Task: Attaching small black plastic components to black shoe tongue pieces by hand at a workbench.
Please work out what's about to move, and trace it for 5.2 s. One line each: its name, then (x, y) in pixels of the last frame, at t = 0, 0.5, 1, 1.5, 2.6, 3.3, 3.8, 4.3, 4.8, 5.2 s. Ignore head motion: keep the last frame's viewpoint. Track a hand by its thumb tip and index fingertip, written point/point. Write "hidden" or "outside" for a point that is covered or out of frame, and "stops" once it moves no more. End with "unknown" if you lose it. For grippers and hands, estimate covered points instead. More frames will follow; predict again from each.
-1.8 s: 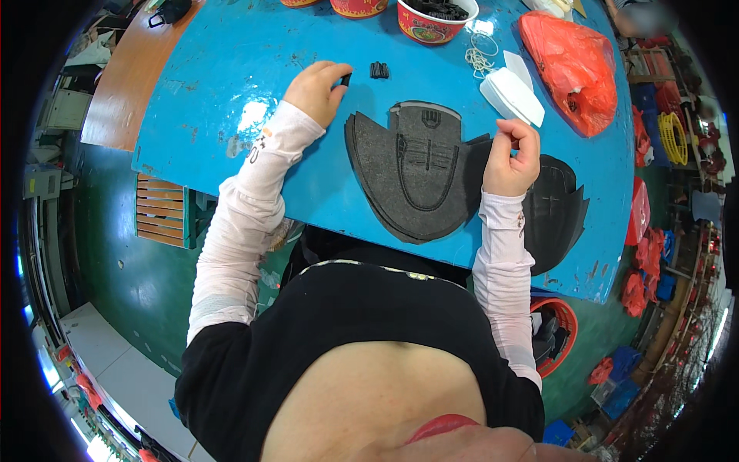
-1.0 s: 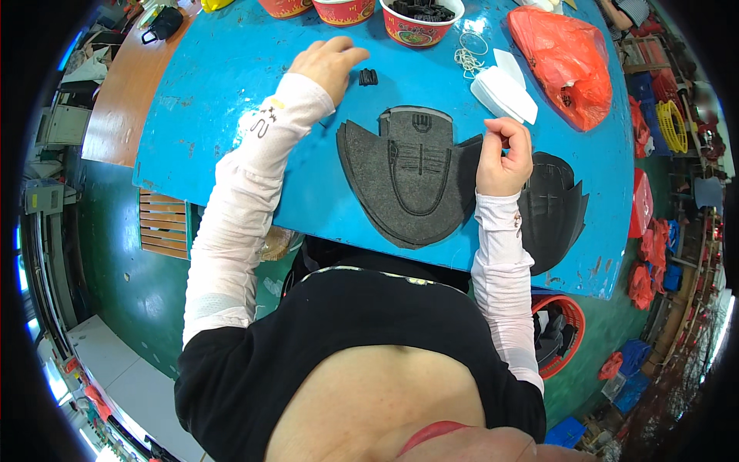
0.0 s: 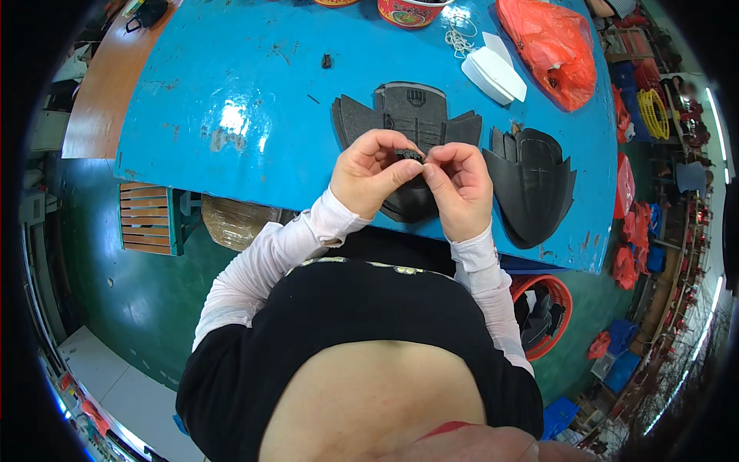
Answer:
bunch of thin black plastic strips: (409, 156) (401, 166) (404, 167) (408, 145) (391, 134) (385, 136) (395, 128) (392, 157) hidden hidden
left hand: (411, 172)/(407, 146) (407, 182)/(398, 158) (415, 181)/(398, 160) (425, 159)/(430, 134) (407, 141)/(411, 116) (401, 136)/(418, 113) (406, 137)/(410, 113) (402, 159)/(412, 141) (384, 169)/(407, 149) (384, 177)/(407, 160)
right hand: (426, 168)/(437, 154) (420, 180)/(432, 168) (416, 181)/(430, 171) (430, 157)/(447, 148) (444, 144)/(462, 140) (442, 146)/(462, 143) (446, 142)/(465, 139) (453, 145)/(465, 143) (461, 142)/(468, 135) (445, 152)/(445, 142)

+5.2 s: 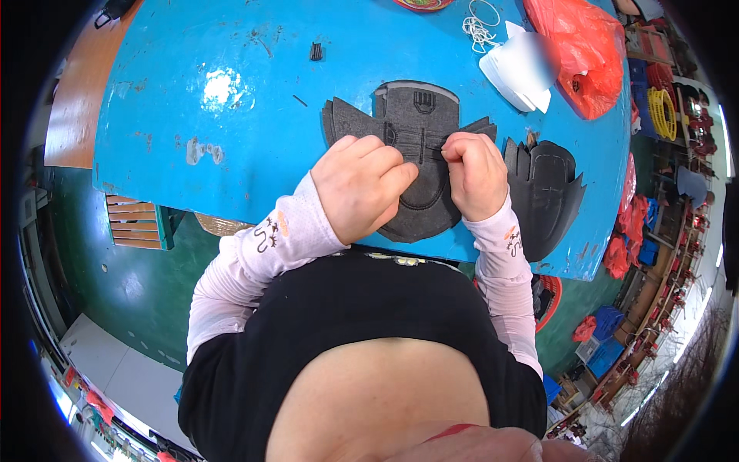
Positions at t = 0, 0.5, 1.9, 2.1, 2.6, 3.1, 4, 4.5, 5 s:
bunch of thin black plastic strips: hidden hidden (406, 167) (376, 161) hidden hidden (390, 172) hidden hidden
left hand: (382, 191)/(410, 175) (409, 172)/(429, 149) (423, 170)/(434, 155) (395, 149)/(411, 134) (386, 146)/(409, 130) (412, 159)/(428, 138) (405, 186)/(405, 166) (380, 173)/(395, 161) (373, 150)/(391, 132)
right hand: (452, 158)/(453, 151) (457, 155)/(454, 145) (441, 166)/(456, 157) (462, 158)/(483, 152) (452, 147)/(458, 140) (449, 145)/(449, 137) (411, 192)/(423, 181) (427, 192)/(441, 182) (425, 139)/(424, 133)

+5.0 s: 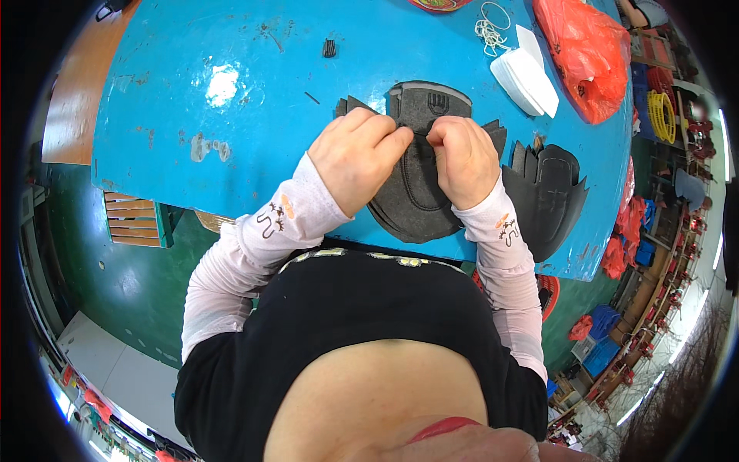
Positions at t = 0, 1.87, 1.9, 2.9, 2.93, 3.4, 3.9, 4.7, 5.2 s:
left hand: (386, 152)/(405, 134) (423, 158)/(440, 141) (419, 157)/(437, 143) (383, 150)/(400, 138) (386, 151)/(403, 140) (394, 162)/(401, 150) (391, 164)/(403, 151) (395, 174)/(396, 166) (394, 176)/(398, 164)
right hand: (437, 142)/(437, 136) (429, 156)/(442, 145) (425, 160)/(438, 148) (439, 156)/(458, 155) (439, 156)/(458, 155) (437, 161)/(453, 157) (436, 164)/(453, 162) (442, 162)/(453, 161) (446, 154)/(455, 151)

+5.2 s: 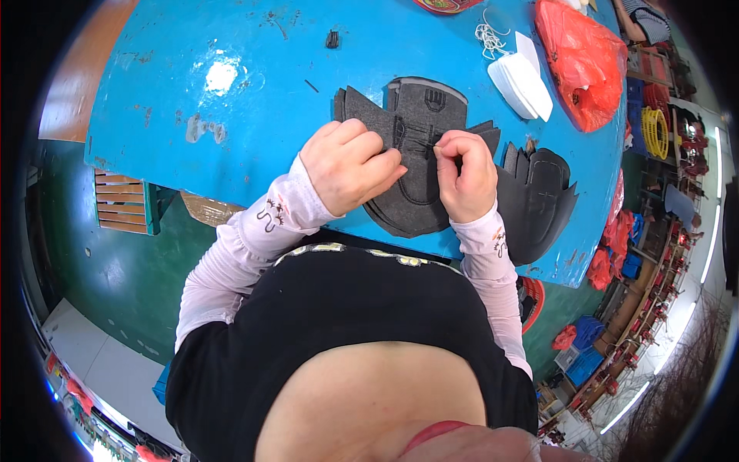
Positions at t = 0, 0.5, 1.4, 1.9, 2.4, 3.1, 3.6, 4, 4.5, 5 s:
bunch of thin black plastic strips: hidden hidden hidden hidden hidden hidden hidden (313, 179) (321, 197) (352, 190)
black shoe tongue piece: (419, 149) (419, 149) (419, 149) (419, 149) (419, 149) (419, 149) (419, 149) (419, 149) (416, 145) (528, 162)
left hand: (387, 171)/(392, 159) (397, 162)/(410, 146) (384, 169)/(397, 152) (385, 167)/(400, 147) (389, 164)/(403, 144) (394, 160)/(406, 143) (386, 173)/(395, 154) (327, 186)/(339, 161) (333, 203)/(347, 176) (373, 191)/(380, 166)
right hand: (439, 154)/(448, 150) (433, 154)/(433, 147) (428, 175)/(417, 153) (426, 174)/(416, 152) (430, 165)/(422, 150) (449, 150)/(433, 141) (482, 171)/(481, 160) (400, 225)/(408, 209) (411, 205)/(412, 204) (497, 231)/(510, 232)

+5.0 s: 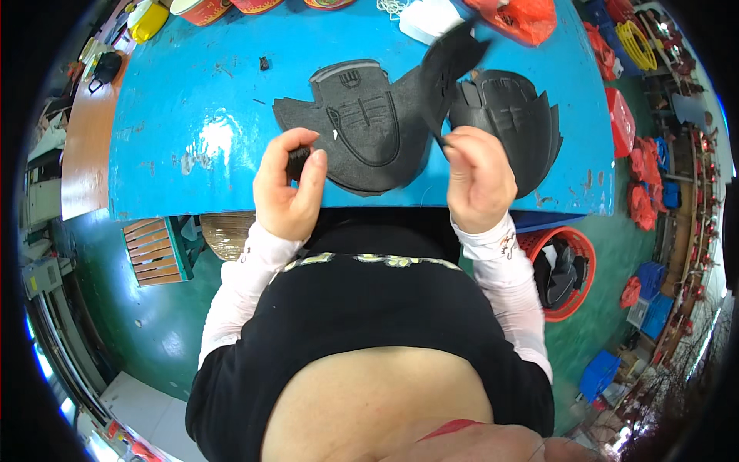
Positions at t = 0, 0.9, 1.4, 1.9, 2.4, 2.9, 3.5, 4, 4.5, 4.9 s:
bunch of thin black plastic strips: (298, 163) (388, 159) (358, 172) (356, 167) (355, 162) hidden hidden (349, 147) (342, 153) (336, 159)
black shoe tongue piece: (446, 74) (506, 124) stops
left hand: (317, 159)/(314, 135) (389, 165)/(401, 141) (370, 172)/(373, 153) (380, 171)/(385, 147) (360, 161)/(363, 144) (351, 140)/(354, 123) (357, 129)/(368, 105) (354, 151)/(362, 132) (364, 163)/(370, 143) (367, 155)/(375, 137)
right hand: (445, 148)/(453, 139) (410, 168)/(421, 151) (382, 174)/(393, 157) (389, 167)/(404, 159) (385, 161)/(402, 152) (399, 103)/(395, 98) (403, 107)/(387, 100) (371, 153)/(374, 135) (377, 162)/(383, 150) (378, 155)/(390, 145)

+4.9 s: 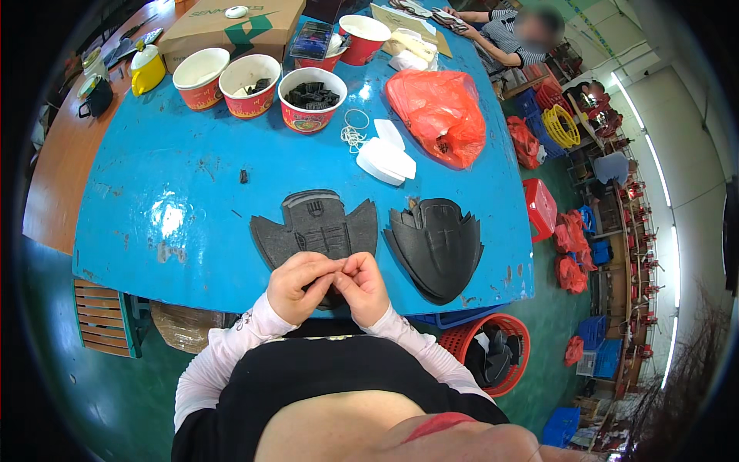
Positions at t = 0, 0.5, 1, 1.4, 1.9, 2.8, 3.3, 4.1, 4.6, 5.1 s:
left hand: (329, 278)/(337, 265) (310, 279)/(316, 268) (309, 273)/(317, 262) (321, 259)/(324, 248) (326, 267)/(325, 261) (321, 268)/(327, 259) (319, 262)/(324, 256) (316, 269)/(319, 259) (299, 259)/(300, 242) (292, 260)/(294, 248)
right hand: (335, 277)/(345, 269) (352, 278)/(365, 273) (349, 238)/(356, 232) (351, 236)/(361, 230) (348, 262)/(362, 252) (353, 237)/(349, 232) (347, 252)/(344, 247) (329, 264)/(332, 253) (325, 254)/(333, 243) (331, 248)/(335, 239)

